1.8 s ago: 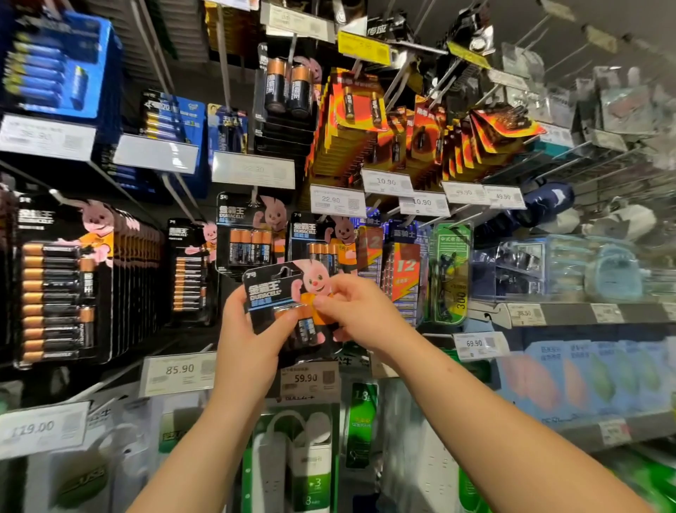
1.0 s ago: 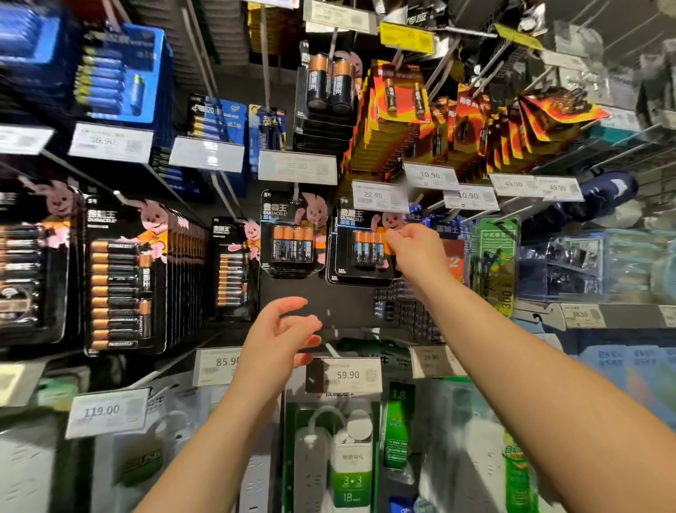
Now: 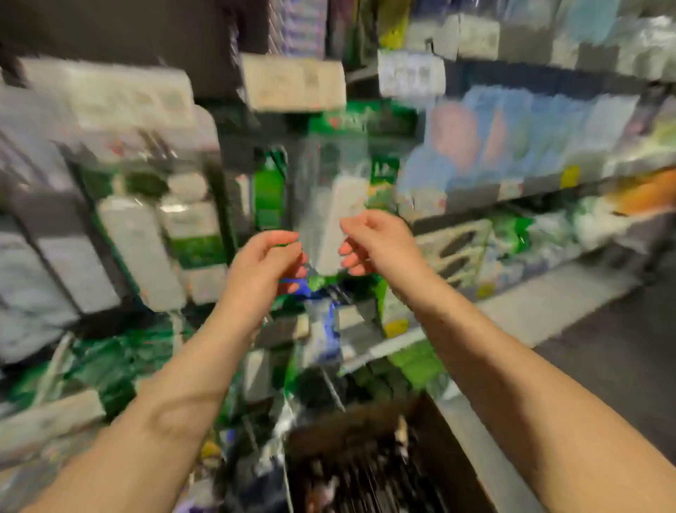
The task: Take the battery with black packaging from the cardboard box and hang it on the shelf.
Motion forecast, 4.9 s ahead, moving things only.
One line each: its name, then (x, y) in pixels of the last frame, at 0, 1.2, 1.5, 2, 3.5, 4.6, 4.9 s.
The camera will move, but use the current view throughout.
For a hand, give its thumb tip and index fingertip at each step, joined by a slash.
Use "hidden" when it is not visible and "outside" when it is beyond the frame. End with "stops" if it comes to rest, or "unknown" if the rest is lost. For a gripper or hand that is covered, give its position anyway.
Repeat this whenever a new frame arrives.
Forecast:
tall black Duracell battery pack: hidden hidden hidden outside (358, 503) outside outside
tall black Duracell battery pack: hidden hidden hidden hidden (407, 480) (377, 510) (379, 509)
small black and blue Duracell battery pack: hidden hidden hidden hidden hidden (380, 491) (377, 506)
left hand: (294, 246)/(295, 240) (362, 497)/(342, 489) (372, 494)/(351, 493) (356, 496)/outside (363, 496)/(350, 480) (344, 496)/(343, 492) (361, 492)/(348, 487)
right hand: (340, 222)/(347, 234) (394, 483)/(392, 486) (405, 486)/(403, 489) (406, 480)/(404, 483) (400, 454)/(408, 451) (394, 477)/(392, 479) (381, 487)/(390, 482)

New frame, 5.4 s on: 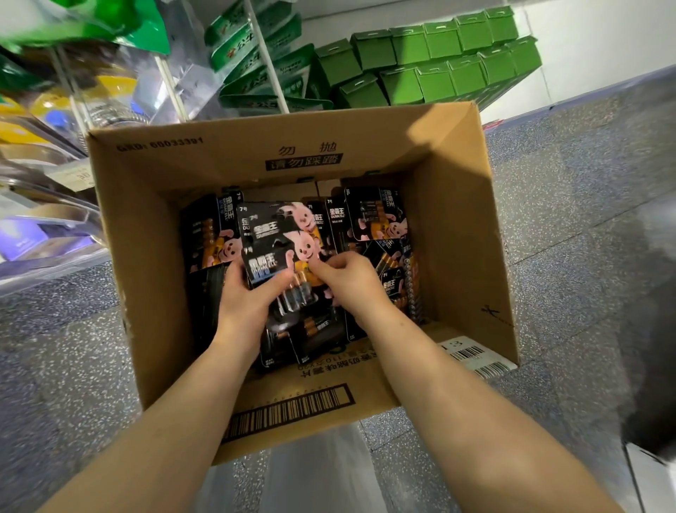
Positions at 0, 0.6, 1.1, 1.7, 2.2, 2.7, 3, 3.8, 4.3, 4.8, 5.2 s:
tall black Duracell battery pack: (275, 294) (257, 306) (246, 312) (256, 317) (269, 326) (268, 325) (262, 332) hidden hidden hidden hidden
tall black Duracell battery pack: (301, 283) (285, 297) (276, 300) (290, 305) (308, 316) (303, 310) (299, 314) hidden hidden hidden hidden
small black and blue Duracell battery pack: (287, 277) (259, 271) (245, 272) (267, 273) (260, 273) (239, 266) (229, 267) hidden hidden hidden hidden
small black and blue Duracell battery pack: hidden (346, 227) (327, 238) (366, 270) (307, 291) (295, 281) (291, 285) hidden hidden hidden hidden
left hand: (294, 272)/(268, 248) (277, 274)/(253, 256) (265, 277)/(242, 260) (283, 286)/(261, 260) (299, 296)/(287, 262) (283, 290)/(269, 260) (274, 297)/(263, 264) unknown
right hand: (307, 257)/(319, 264) (348, 213)/(352, 215) (333, 254)/(343, 227) (363, 214)/(353, 206) (323, 230)/(321, 226) (350, 259)/(369, 242) (334, 261)/(360, 247) unknown

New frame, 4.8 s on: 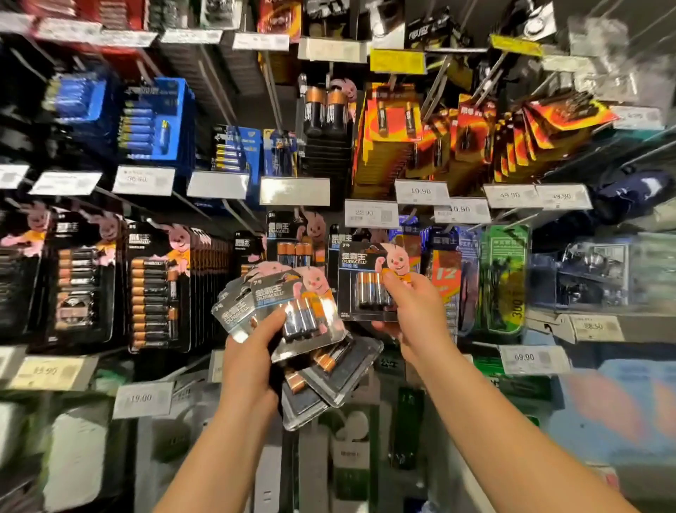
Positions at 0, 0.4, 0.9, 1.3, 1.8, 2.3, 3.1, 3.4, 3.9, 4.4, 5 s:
tall black Duracell battery pack: (287, 365) (281, 366) (280, 367) (280, 372) (281, 383) (273, 378) (275, 381) (297, 386) (305, 388) (292, 369) (266, 358)
tall black Duracell battery pack: (312, 344) (300, 342) (297, 338) (301, 340) (301, 358) (289, 350) (293, 351) (313, 356) (328, 370) (307, 347) (281, 341)
small black and blue Duracell battery pack: (245, 312) (236, 318) (231, 320) (230, 320) (240, 327) (242, 322) (247, 320) (267, 323) (307, 316) (357, 279) (363, 260)
small black and blue Duracell battery pack: (296, 314) (286, 319) (283, 316) (286, 317) (291, 314) (359, 274) (360, 263) (356, 265) (356, 265) hidden hidden
small black and blue Duracell battery pack: (375, 280) (363, 258) (357, 260) (360, 262) (354, 263) hidden hidden hidden hidden hidden hidden
left hand: (291, 311)/(290, 299) (279, 315)/(275, 306) (277, 315)/(275, 306) (279, 314)/(276, 305) (284, 319)/(274, 306) (272, 323)/(266, 313) (277, 324)/(270, 314) (298, 329)/(291, 317) (333, 353)/(308, 326) (309, 343)/(296, 320) (284, 336)/(273, 316)
right hand: (384, 269)/(382, 273) (375, 248)/(373, 247) (370, 250)/(375, 259) (381, 266)/(398, 262) (304, 312)/(317, 306) (369, 275)/(373, 275) (370, 263)/(376, 271) (352, 296)/(358, 290) (342, 315)/(347, 326) (388, 290)/(379, 295) (389, 272)/(383, 280)

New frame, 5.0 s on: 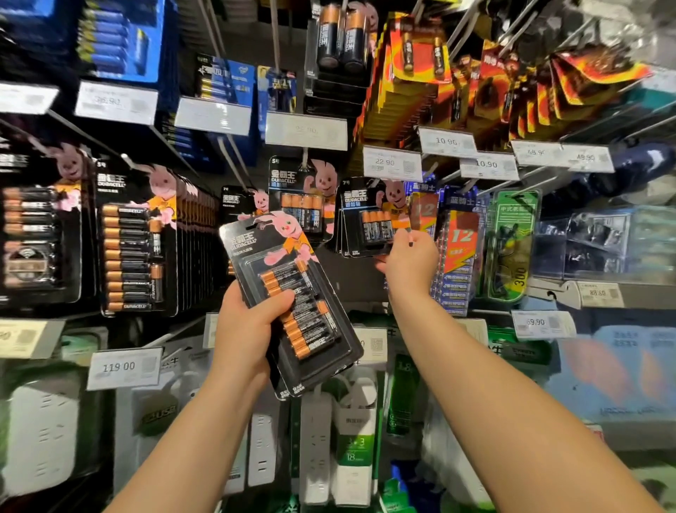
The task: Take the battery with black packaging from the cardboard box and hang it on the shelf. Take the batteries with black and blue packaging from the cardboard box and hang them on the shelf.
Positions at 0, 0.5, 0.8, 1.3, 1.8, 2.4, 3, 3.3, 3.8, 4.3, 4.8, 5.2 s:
tall black Duracell battery pack: (285, 317) (230, 311) (159, 305) (57, 279) (56, 289) (133, 252) (184, 224) (201, 227) (203, 236) hidden hidden hidden
tall black Duracell battery pack: (293, 301) (267, 297) (223, 287) (210, 217) (215, 228) (213, 185) hidden hidden hidden hidden hidden hidden
left hand: (293, 297)/(280, 274) (269, 292)/(255, 271) (211, 282)/(200, 266) (86, 261)/(74, 248) (92, 273)/(88, 257) (173, 253)/(169, 234) (157, 259)/(153, 248) (152, 262)/(152, 252) (212, 274)/(211, 265) (414, 435)/(407, 424) outside outside
right hand: (404, 231)/(396, 240) (322, 261)/(323, 279) (232, 272)/(250, 292) (230, 201)/(230, 216) (234, 218)/(236, 238) (189, 273)/(190, 270) (231, 239)/(233, 255) (231, 247)/(242, 266) (268, 266)/(274, 289) (429, 406)/(433, 417) outside outside

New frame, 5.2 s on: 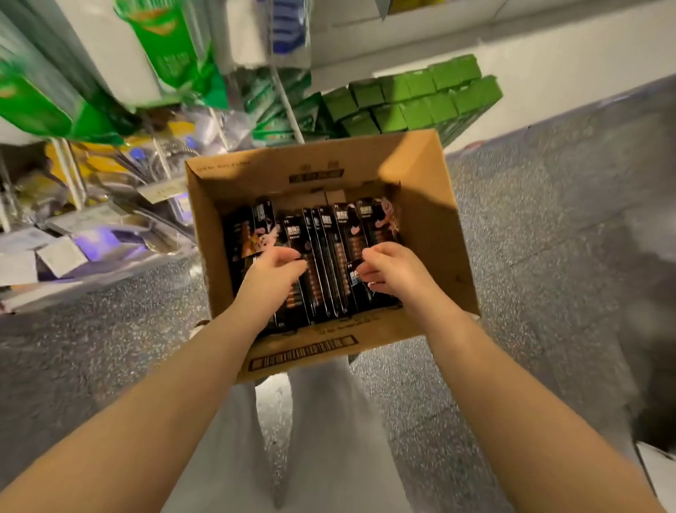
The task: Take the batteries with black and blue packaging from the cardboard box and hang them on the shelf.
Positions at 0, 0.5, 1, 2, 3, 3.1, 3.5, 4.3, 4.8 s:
tall black Duracell battery pack: hidden (308, 263) (311, 261) (307, 259) (288, 260) (288, 258) (295, 208) hidden hidden
small black and blue Duracell battery pack: (368, 283) (368, 283) (368, 283) (372, 282) (363, 288) (366, 277) (434, 163) hidden hidden
left hand: (304, 259)/(302, 251) (336, 261)/(317, 253) (341, 257)/(328, 259) (312, 263)/(299, 245) (297, 264)/(281, 246) (297, 259)/(278, 241) (295, 208)/(286, 183) unknown
right hand: (364, 248)/(358, 256) (368, 253)/(364, 255) (381, 247)/(377, 250) (382, 249)/(384, 239) (365, 275)/(366, 271) (371, 260)/(370, 260) (451, 145)/(456, 135) unknown

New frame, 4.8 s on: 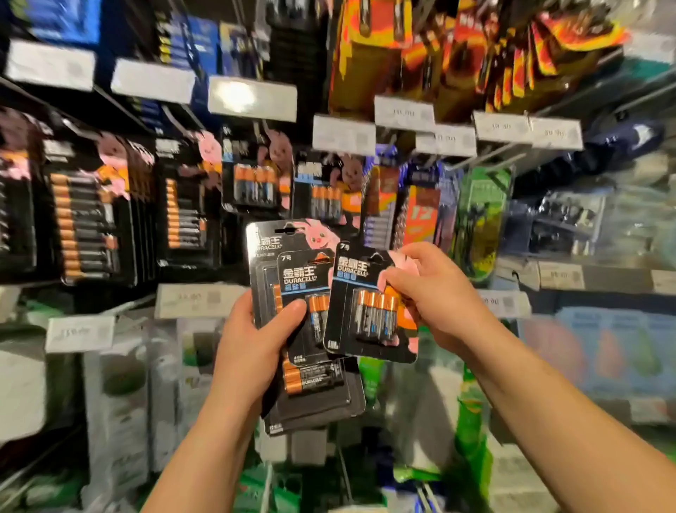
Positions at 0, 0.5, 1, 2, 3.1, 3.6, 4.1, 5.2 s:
tall black Duracell battery pack: (304, 330) (250, 286) (222, 287) (251, 289) (221, 285) (206, 285) (140, 279) (176, 195)
small black and blue Duracell battery pack: (374, 304) (337, 201) (331, 193) (319, 191) hidden hidden hidden hidden
small black and blue Duracell battery pack: (315, 307) (274, 264) (244, 262) (266, 260) (326, 194) (298, 191) stops
left hand: (308, 302)/(291, 287) (249, 258)/(241, 245) (219, 259)/(209, 248) (245, 259)/(241, 250) (217, 262)/(209, 255) (202, 263)/(190, 254) (132, 254)/(124, 245) (57, 246)/(50, 235)
right hand: (374, 275)/(387, 261) (343, 186)/(348, 187) (344, 171)/(346, 163) (266, 257)/(285, 246) (331, 188)/(341, 199) (264, 254)/(278, 234) (159, 265)/(175, 267) (189, 188)/(206, 183)

